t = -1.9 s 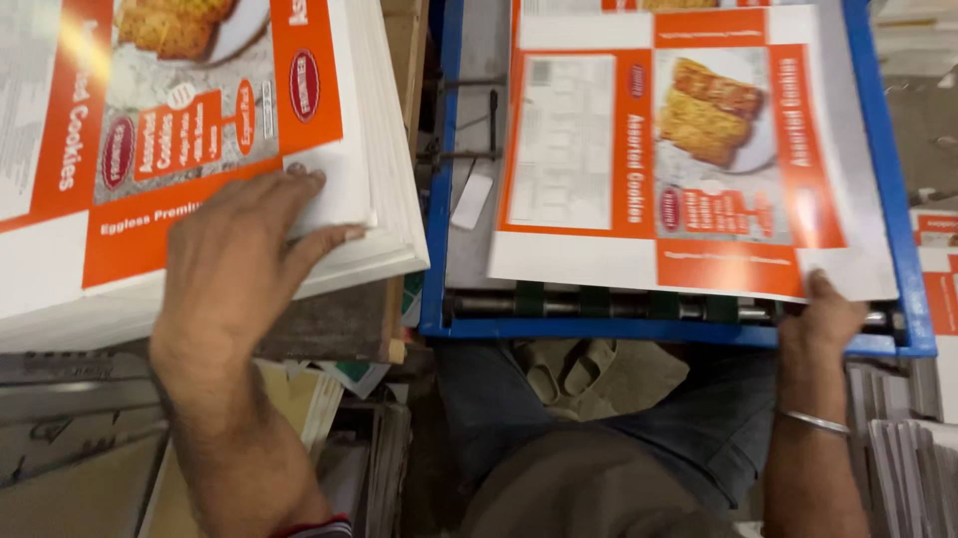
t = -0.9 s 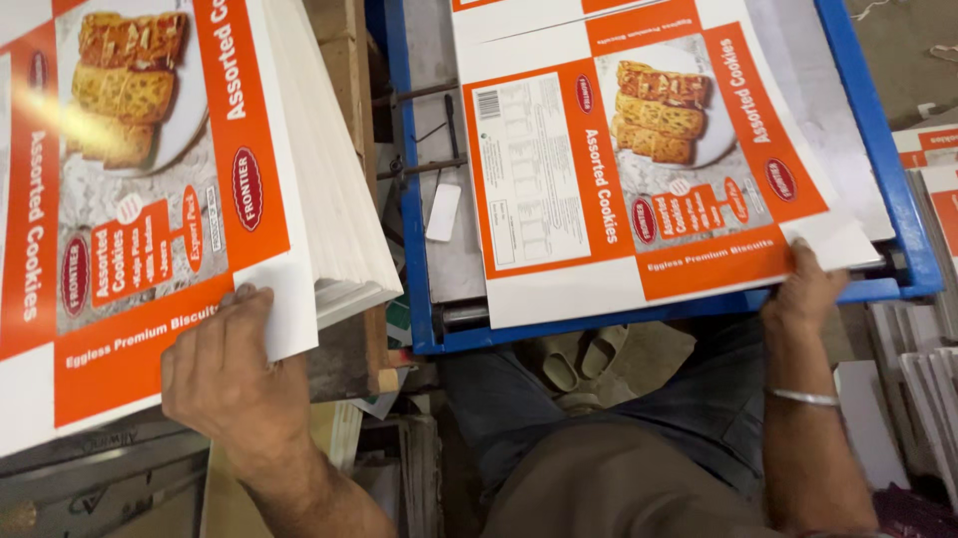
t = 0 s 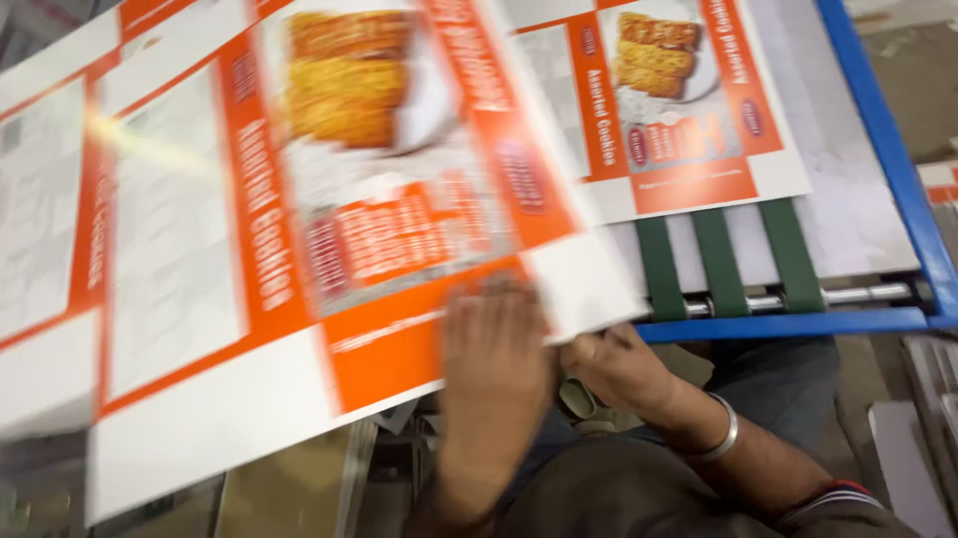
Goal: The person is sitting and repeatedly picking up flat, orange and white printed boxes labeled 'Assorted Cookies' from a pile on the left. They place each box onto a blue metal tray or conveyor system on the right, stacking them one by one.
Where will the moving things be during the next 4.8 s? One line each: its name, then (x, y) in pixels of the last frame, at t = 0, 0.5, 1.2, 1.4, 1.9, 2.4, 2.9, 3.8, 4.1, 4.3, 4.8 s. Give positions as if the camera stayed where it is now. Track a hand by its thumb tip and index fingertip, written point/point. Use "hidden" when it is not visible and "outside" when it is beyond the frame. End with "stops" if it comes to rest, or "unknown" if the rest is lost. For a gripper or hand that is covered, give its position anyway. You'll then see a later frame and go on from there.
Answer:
orange and white flat cookie box: (292, 209) (568, 155) (633, 230) (644, 196) (609, 114) stops
orange and white flat cookie box: (52, 224) (52, 224) (113, 166) (119, 152) (111, 181) (107, 177) (179, 283) (633, 241) (617, 199) (617, 171) (579, 0)
orange and white flat cookie box: hidden hidden hidden hidden hidden (254, 250) (254, 250) (101, 193) (108, 189) (102, 186) (100, 200)
left hand: (529, 334)/(517, 290) (348, 298)/(293, 262) (293, 313)/(278, 289) (288, 315)/(278, 288) (289, 323)/(277, 287) (169, 282)/(165, 254) (592, 409)/(563, 333) (294, 327)/(291, 295) (291, 324)/(291, 295) (288, 330)/(288, 294) (291, 357)/(278, 301)
right hand: (584, 325)/(553, 285) (783, 246)/(804, 218) (823, 354)/(851, 326) (809, 308)/(831, 286) (746, 282)/(740, 275) (731, 274)/(664, 264) (623, 271)/(604, 249) (829, 346)/(853, 322) (804, 294)/(824, 272) (789, 256)/(805, 251) (706, 271)/(695, 265)

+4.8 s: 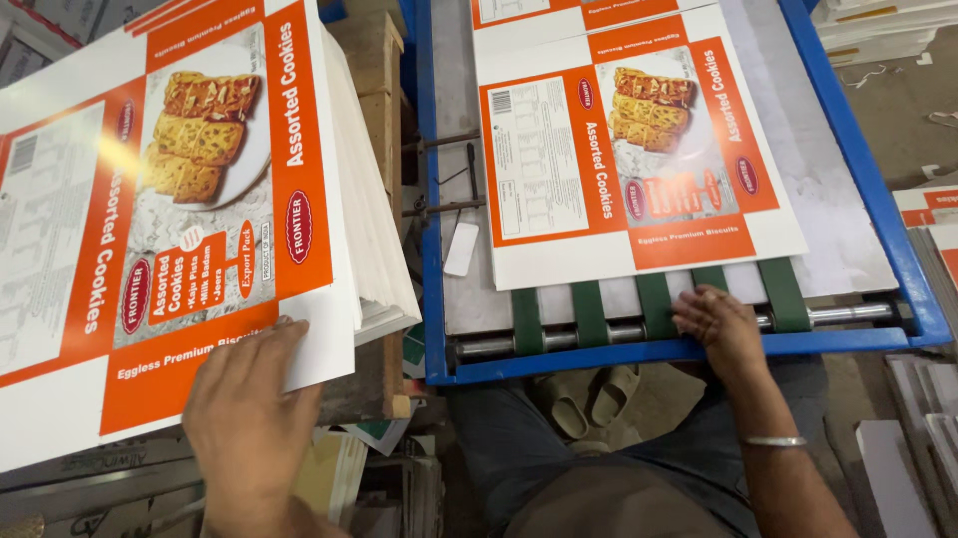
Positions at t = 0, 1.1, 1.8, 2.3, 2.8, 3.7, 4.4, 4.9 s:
orange and white flat cookie box: (135, 232) (596, 192) (620, 221) (556, 58) stops
orange and white flat cookie box: hidden (145, 217) (154, 215) (151, 223) (147, 234) (650, 199) (618, 214) (588, 141)
orange and white flat cookie box: hidden hidden hidden hidden (328, 255) (328, 255) (160, 218) (139, 223)
left hand: (306, 381)/(296, 327) (345, 338)/(311, 301) (323, 362)/(311, 325) (322, 372)/(309, 326) (270, 333)/(260, 301) (331, 343)/(318, 293) (327, 353)/(317, 308) (327, 367)/(313, 315)
right hand: (710, 295)/(699, 289) (789, 280)/(814, 258) (811, 321)/(833, 301) (729, 287)/(724, 281) (655, 299)/(633, 283) (817, 294)/(837, 281) (800, 305)/(818, 290) (741, 291)/(734, 287)

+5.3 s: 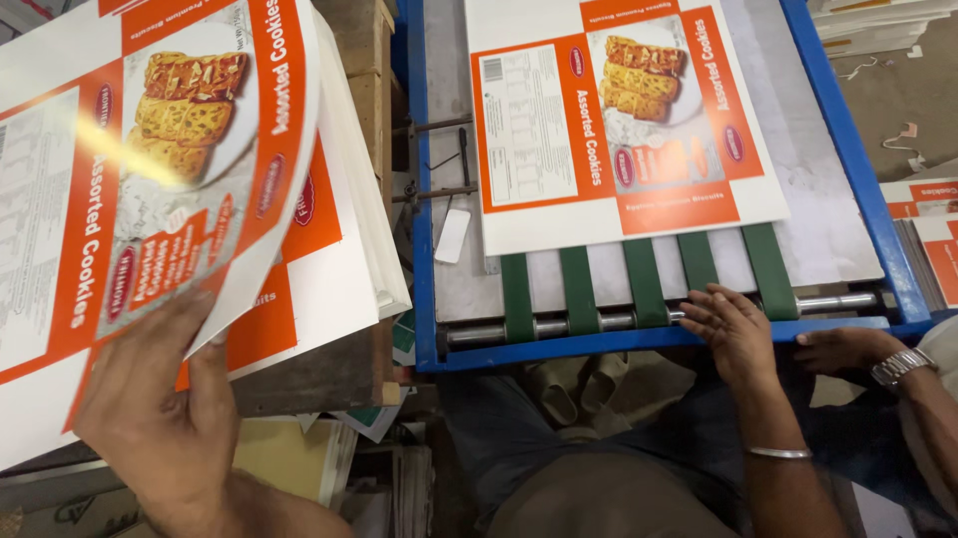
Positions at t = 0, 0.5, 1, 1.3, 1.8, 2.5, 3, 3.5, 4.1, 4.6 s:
orange and white flat cookie box: (120, 217) (187, 261) (489, 205) (657, 184) (628, 187) (621, 100) (621, 100) (621, 100) (621, 100) hidden
orange and white flat cookie box: (307, 254) (307, 254) (307, 254) (307, 254) (135, 201) (145, 198) (329, 217) (645, 170) (640, 221) (629, 161)
orange and white flat cookie box: hidden hidden hidden hidden hidden hidden (68, 244) (68, 244) (133, 209) (141, 198)
left hand: (237, 346)/(227, 307) (408, 348)/(390, 303) (501, 489)/(472, 446) (315, 344)/(305, 306) (306, 353)/(296, 302) (254, 358)/(247, 313) (586, 395)/(563, 325) (339, 336)/(323, 293) (310, 351)/(301, 301) (313, 358)/(308, 309)
right hand: (721, 294)/(709, 286) (628, 331)/(591, 292) (739, 256)/(746, 233) (816, 286)/(830, 279) (799, 274)/(818, 256) (695, 274)/(682, 267) (608, 293)/(587, 263) (805, 266)/(828, 248) (822, 318)/(838, 296) (751, 266)/(745, 260)

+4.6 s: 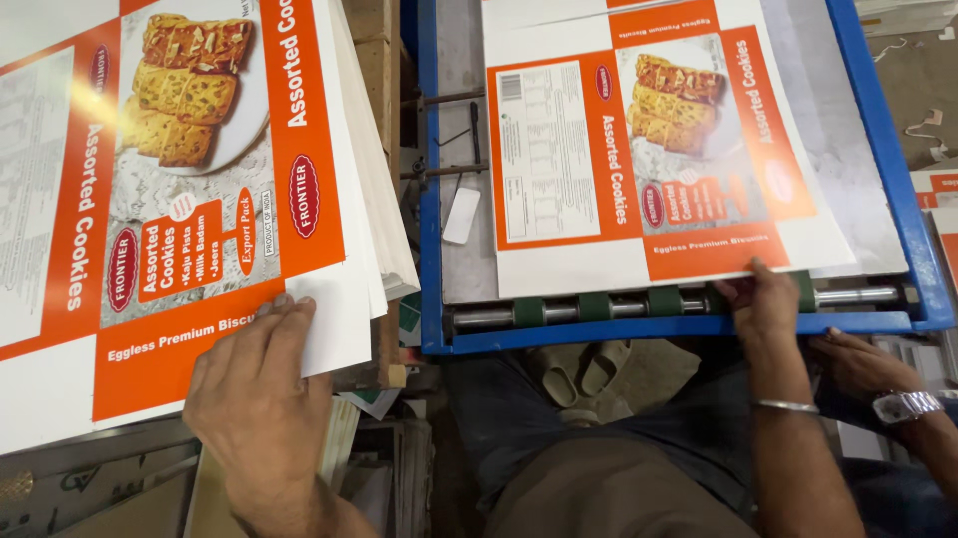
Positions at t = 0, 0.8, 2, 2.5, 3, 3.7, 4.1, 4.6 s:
orange and white flat cookie box: (636, 146) (651, 78) (651, 78) hidden hidden hidden hidden hidden
orange and white flat cookie box: (120, 187) (276, 218) (647, 209) (635, 144) (691, 93) stops
orange and white flat cookie box: hidden (40, 223) (118, 191) (112, 200) (137, 190) (568, 160) (648, 205) (644, 191)
orange and white flat cookie box: hidden hidden hidden hidden hidden (119, 199) (121, 207) (140, 196)
left hand: (308, 351)/(302, 301) (581, 377)/(560, 310) (297, 348)/(288, 301) (313, 363)/(296, 311) (319, 335)/(280, 292) (365, 354)/(334, 306) (316, 344)/(312, 299) (312, 348)/(303, 299)
right hand: (758, 257)/(752, 251) (606, 307)/(583, 288) (842, 317)/(855, 295) (770, 253)/(765, 243) (652, 284)/(627, 264) (782, 240)/(804, 220) (850, 312)/(871, 286) (835, 301)/(858, 271)

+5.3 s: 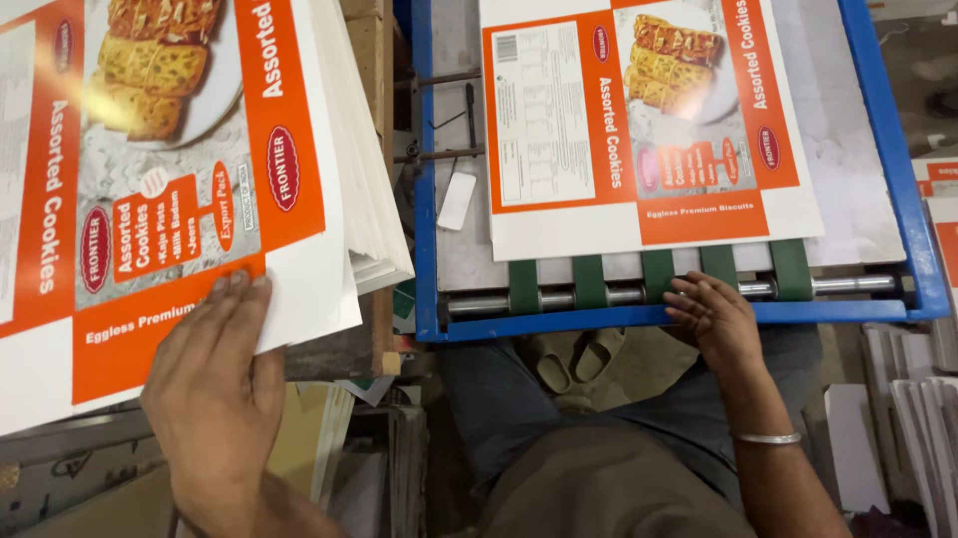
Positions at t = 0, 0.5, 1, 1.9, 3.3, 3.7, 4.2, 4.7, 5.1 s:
orange and white flat cookie box: (97, 172) (263, 208) (576, 146) (652, 184) (735, 74) (735, 74) (735, 74) hidden hidden
orange and white flat cookie box: hidden (16, 232) (16, 232) (123, 174) (413, 182) (655, 150) (651, 211) (621, 141) (519, 177)
orange and white flat cookie box: hidden hidden hidden hidden (107, 232) (101, 197) (135, 189) (63, 232) (80, 289)
left hand: (235, 348)/(229, 298) (530, 341)/(516, 283) (365, 352)/(327, 311) (295, 314)/(287, 300) (474, 369)/(435, 309) (297, 315)/(286, 266) (304, 295)/(276, 278) (294, 319)/(267, 270) (345, 297)/(329, 243)
right hand: (705, 281)/(691, 272) (596, 316)/(560, 275) (780, 233)/(798, 207) (832, 285)/(854, 257) (699, 232)/(699, 200) (833, 255)/(864, 228) (839, 332)/(861, 302) (770, 252)/(769, 237) (642, 283)/(619, 267)

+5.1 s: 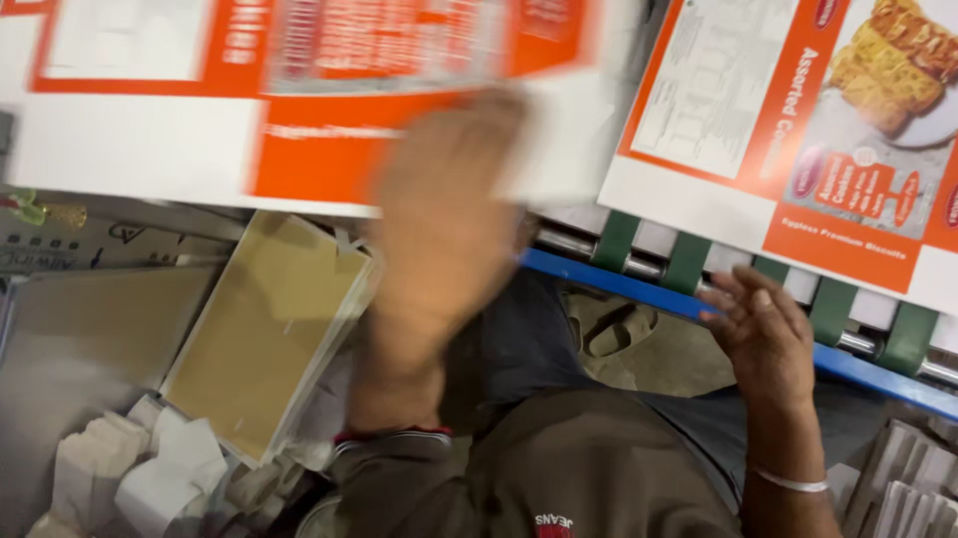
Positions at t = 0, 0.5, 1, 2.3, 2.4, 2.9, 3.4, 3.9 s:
orange and white flat cookie box: (277, 52) (625, 106) (818, 160) outside stops
orange and white flat cookie box: hidden (240, 41) (240, 41) outside outside outside (668, 82) (813, 206)
left hand: (507, 180)/(530, 111) (614, 232)/(587, 131) (456, 120)/(455, 72) (410, 136)/(389, 124) (401, 148)/(382, 128) (562, 241)/(573, 182) (507, 227)/(475, 145) (409, 138)/(406, 98)
right hand: (764, 297)/(740, 271) (901, 249)/(889, 197) (952, 361)/(955, 335) (834, 338)/(831, 324) (827, 339)/(825, 325) (723, 310)/(708, 254) (883, 273)/(907, 251) (933, 407)/outside

